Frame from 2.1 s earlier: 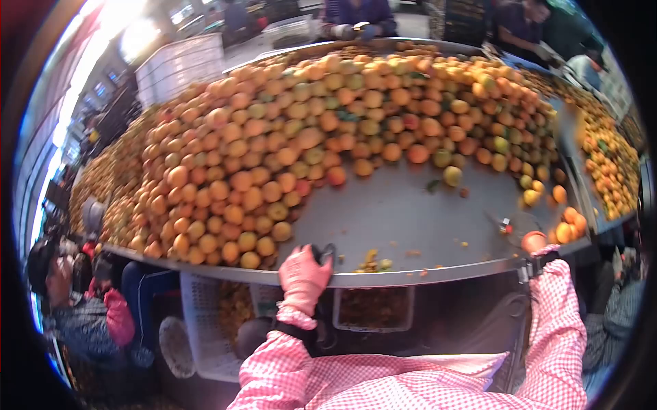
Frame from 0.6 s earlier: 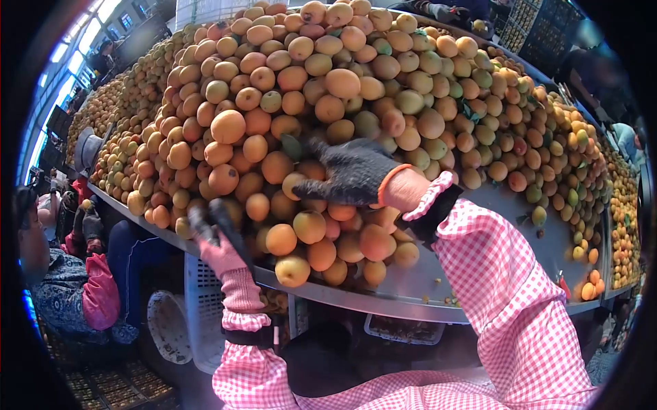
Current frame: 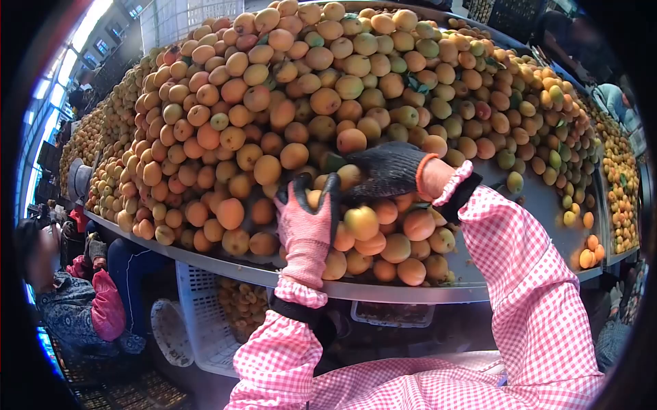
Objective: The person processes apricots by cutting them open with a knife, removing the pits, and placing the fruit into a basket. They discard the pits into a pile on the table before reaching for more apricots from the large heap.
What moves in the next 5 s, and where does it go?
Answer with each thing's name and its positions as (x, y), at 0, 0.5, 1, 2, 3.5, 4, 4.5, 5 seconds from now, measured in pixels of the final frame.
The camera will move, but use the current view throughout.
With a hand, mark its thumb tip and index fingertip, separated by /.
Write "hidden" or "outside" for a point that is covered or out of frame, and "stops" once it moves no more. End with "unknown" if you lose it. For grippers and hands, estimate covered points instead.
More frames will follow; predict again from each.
red-handled curved knife: (552, 250) (552, 250) (552, 250) hidden (491, 399) (418, 370) (389, 389) (437, 407)
yellow-orange apricot: hidden hidden hidden hidden (467, 395) (405, 366) (364, 359) (422, 404)
bunch of apricots: (380, 234) (424, 231) (458, 219) stops
left hand: (333, 190)/(298, 181) (344, 211)/(340, 192) (265, 195)/(237, 188) (396, 238)/(392, 221) (469, 389)/(486, 380) (388, 353)/(417, 339) (330, 347)/(366, 324) (383, 409)/(429, 362)
right hand: (353, 196)/(355, 160) (458, 237)/(452, 192) (295, 187)/(290, 171) (554, 225)/(559, 208) outside/(490, 398) (415, 384)/(429, 374) (391, 404)/(380, 399) outside

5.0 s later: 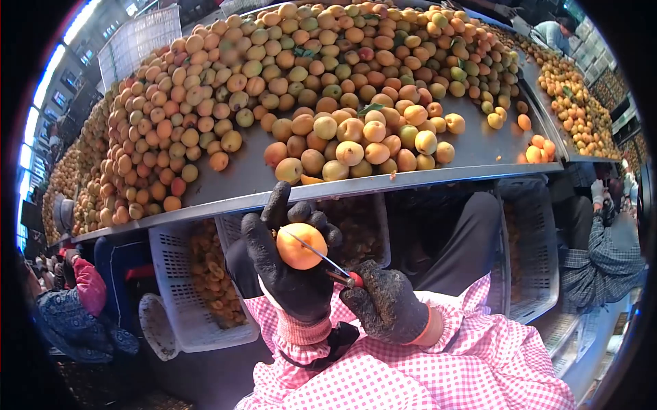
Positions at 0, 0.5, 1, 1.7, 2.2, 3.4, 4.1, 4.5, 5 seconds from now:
red-handled curved knife: (346, 277) (427, 251) (453, 236) (405, 212) (340, 149) (319, 86) (386, 104) (397, 109) (384, 96)
yellow-orange apricot: (301, 246) (429, 227) (468, 206) (388, 194) (314, 132) (305, 119) (311, 107) (323, 114) (324, 120)
brown apricot pit: hidden hidden hidden hidden hidden hidden (313, 102) (327, 116) (329, 118)
left hand: (243, 228)/(283, 187) (399, 188)/(364, 134) (483, 219)/(439, 161) (386, 209)/(370, 163) (337, 122)/(316, 113) (313, 124)/(308, 99) (313, 105)/(309, 94) (330, 125)/(324, 101) (333, 127)/(326, 101)
right hand: (339, 296)/(354, 285) (422, 284)/(417, 262) (455, 266)/(448, 225) (412, 245)/(410, 232) (354, 173)/(350, 158) (307, 98)/(311, 94) (352, 115)/(356, 87) (366, 128)/(356, 103) (352, 97)/(353, 101)

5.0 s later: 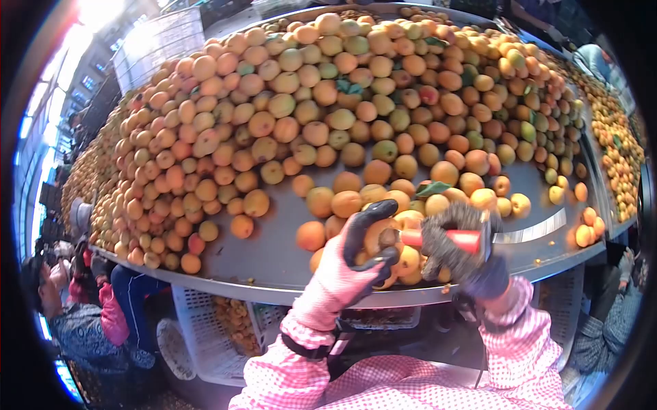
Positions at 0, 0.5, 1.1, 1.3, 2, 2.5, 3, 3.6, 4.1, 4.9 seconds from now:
red-handled curved knife: (472, 241) (462, 201) (466, 212) (427, 246) (519, 198) (470, 218) (395, 398) outside outside outside
yellow-orange apricot: (380, 241) (372, 238) (368, 253) (361, 240) hidden hidden hidden hidden hidden hidden
red-orange apricot: (311, 236) (311, 236) (311, 236) (311, 236) (311, 236) (280, 276) (357, 362) outside outside outside
brown apricot pit: (388, 239) (369, 237) (341, 214) hidden hidden hidden hidden hidden hidden hidden
left hand: (391, 255)/(385, 206) (385, 253)/(380, 206) (371, 242)/(369, 217) (381, 242)/(371, 206) (243, 267)/(221, 243) (270, 263)/(281, 249) (374, 368)/(336, 326) (381, 407)/(363, 400) outside/(330, 395) outside
right hand: (428, 233)/(427, 232) (438, 199)/(431, 204) (423, 216)/(420, 215) (397, 240)/(403, 218) (506, 204)/(491, 203) (448, 257)/(441, 236) outside/(401, 403) outside outside outside

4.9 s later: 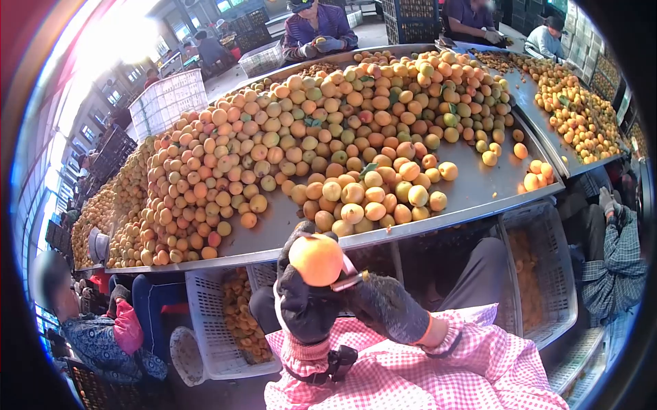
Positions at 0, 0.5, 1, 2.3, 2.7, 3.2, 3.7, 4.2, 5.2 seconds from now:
red-handled curved knife: (351, 277) (341, 267) (319, 236) (283, 172) (321, 158) (354, 194) (373, 158) (372, 169) (355, 168)
red-orange apricot: (316, 259) (305, 257) (293, 223) (280, 202) (290, 198) (309, 188) (323, 193) (319, 190) (327, 198)
brown apricot pit: hidden hidden hidden (276, 197) (287, 192) (309, 179) (323, 185) (319, 180) (310, 184)
left hand: (290, 275)/(302, 238) (288, 269)/(300, 232) (278, 217)/(292, 199) (284, 206)/(272, 184) (297, 199)/(275, 177) (320, 185)/(295, 166) (324, 192)/(320, 172) (311, 180)/(315, 171) (333, 198)/(324, 171)
right hand: (354, 314)/(342, 289) (346, 297)/(332, 272) (326, 262)/(329, 241) (277, 192)/(289, 186) (301, 174)/(309, 160) (333, 202)/(335, 184) (351, 165)/(352, 167) (346, 175)/(344, 175) (334, 173)/(334, 174)

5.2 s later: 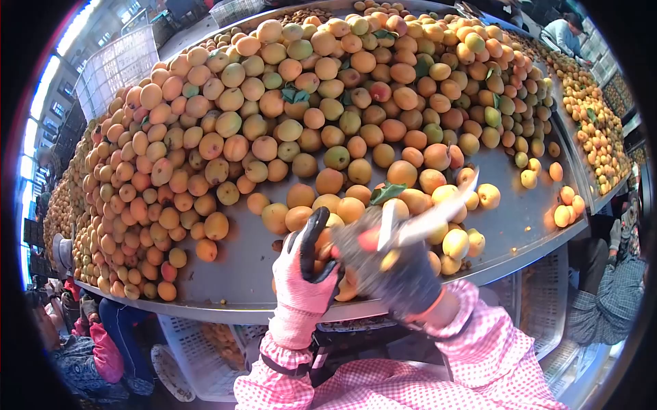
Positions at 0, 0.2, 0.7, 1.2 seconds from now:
red-handled curved knife: (388, 232) (422, 214) (407, 260) (452, 232)
red-orange apricot: (324, 249) (325, 255) (328, 264) (182, 355)
left hand: (336, 260)/(322, 213) (327, 252)/(325, 223) (331, 266)/(332, 231) (174, 353)/(162, 339)
right hand: (347, 242)/(344, 236) (387, 215)/(376, 213) (363, 260)/(361, 237) (428, 236)/(412, 234)

